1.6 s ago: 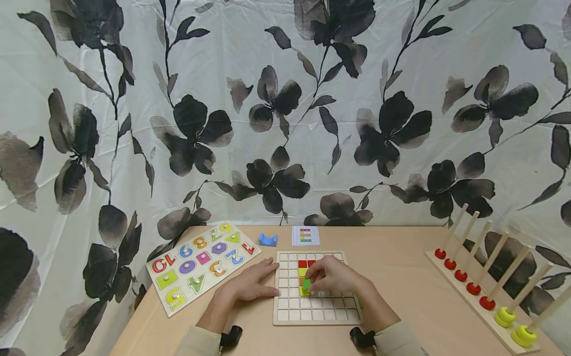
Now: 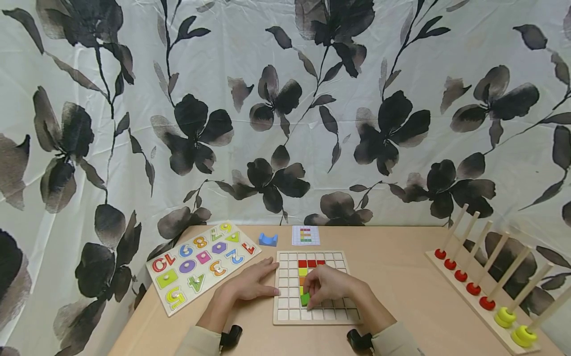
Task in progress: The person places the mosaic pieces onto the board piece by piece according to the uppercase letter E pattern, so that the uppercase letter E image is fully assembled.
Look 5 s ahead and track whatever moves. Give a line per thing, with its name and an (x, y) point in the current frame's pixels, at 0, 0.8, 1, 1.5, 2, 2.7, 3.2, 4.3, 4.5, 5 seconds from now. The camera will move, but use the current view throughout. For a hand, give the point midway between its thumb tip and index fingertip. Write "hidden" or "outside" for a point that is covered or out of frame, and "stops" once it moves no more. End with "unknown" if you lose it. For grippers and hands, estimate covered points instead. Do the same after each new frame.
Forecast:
green square mosaic tile: (361, 293) (361, 293) (361, 293) (361, 293) (361, 293) (361, 293) (361, 292) (361, 278) (361, 277) (354, 260)
right hand: (305, 304) (306, 300) (309, 287) (332, 266) (349, 268) (357, 282) (360, 290) (359, 281) (360, 279) (353, 263)

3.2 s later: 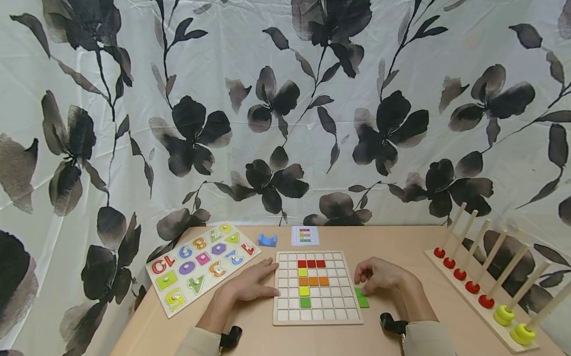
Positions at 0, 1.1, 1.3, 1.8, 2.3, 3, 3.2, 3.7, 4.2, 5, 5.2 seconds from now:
green square mosaic tile: (360, 293) (360, 278) (360, 277) (353, 261) (330, 272) (319, 294) (318, 297) (317, 301) stops
right hand: (359, 291) (358, 282) (359, 279) (352, 264) (330, 275) (319, 297) (318, 301) (317, 305) (316, 305) (349, 294) (356, 295)

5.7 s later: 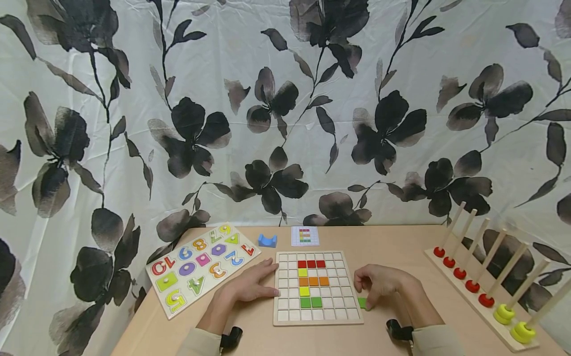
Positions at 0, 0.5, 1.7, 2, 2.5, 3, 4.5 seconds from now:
green square mosaic tile: (362, 303) (363, 293) (355, 275) (348, 269) (342, 269) (332, 283) hidden
right hand: (362, 302) (361, 297) (351, 279) (346, 273) (339, 275) (329, 290) unknown

